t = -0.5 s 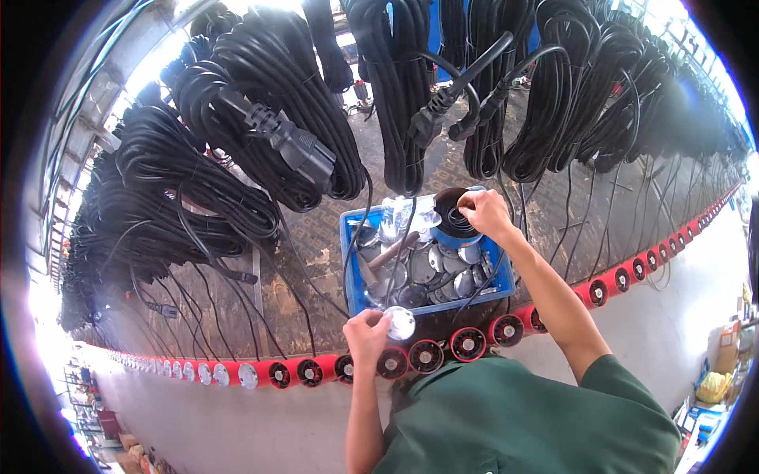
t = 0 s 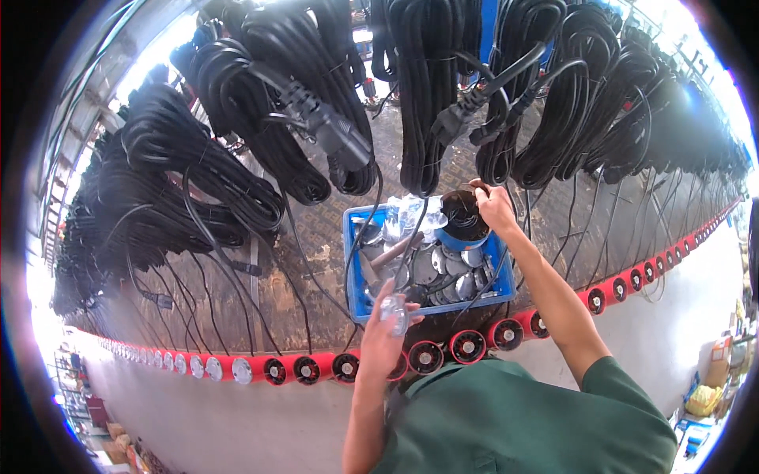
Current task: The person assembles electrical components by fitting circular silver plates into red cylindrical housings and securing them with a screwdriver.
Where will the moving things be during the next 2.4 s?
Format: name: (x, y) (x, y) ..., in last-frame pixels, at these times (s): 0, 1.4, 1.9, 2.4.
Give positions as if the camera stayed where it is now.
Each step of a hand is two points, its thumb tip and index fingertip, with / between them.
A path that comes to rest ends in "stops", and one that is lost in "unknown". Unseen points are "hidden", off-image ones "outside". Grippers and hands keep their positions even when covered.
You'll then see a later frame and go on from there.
circular silver plate: (395, 314) (401, 307) (391, 348) (336, 392)
thin black rubber ring: (470, 199) (427, 317) hidden hidden
left hand: (395, 314)/(395, 285) (408, 332)/(379, 280) (374, 364)/(367, 330) (326, 402)/(321, 375)
right hand: (474, 191)/(468, 187) (425, 318)/(433, 310) (469, 214)/(470, 210) (469, 235)/(469, 239)

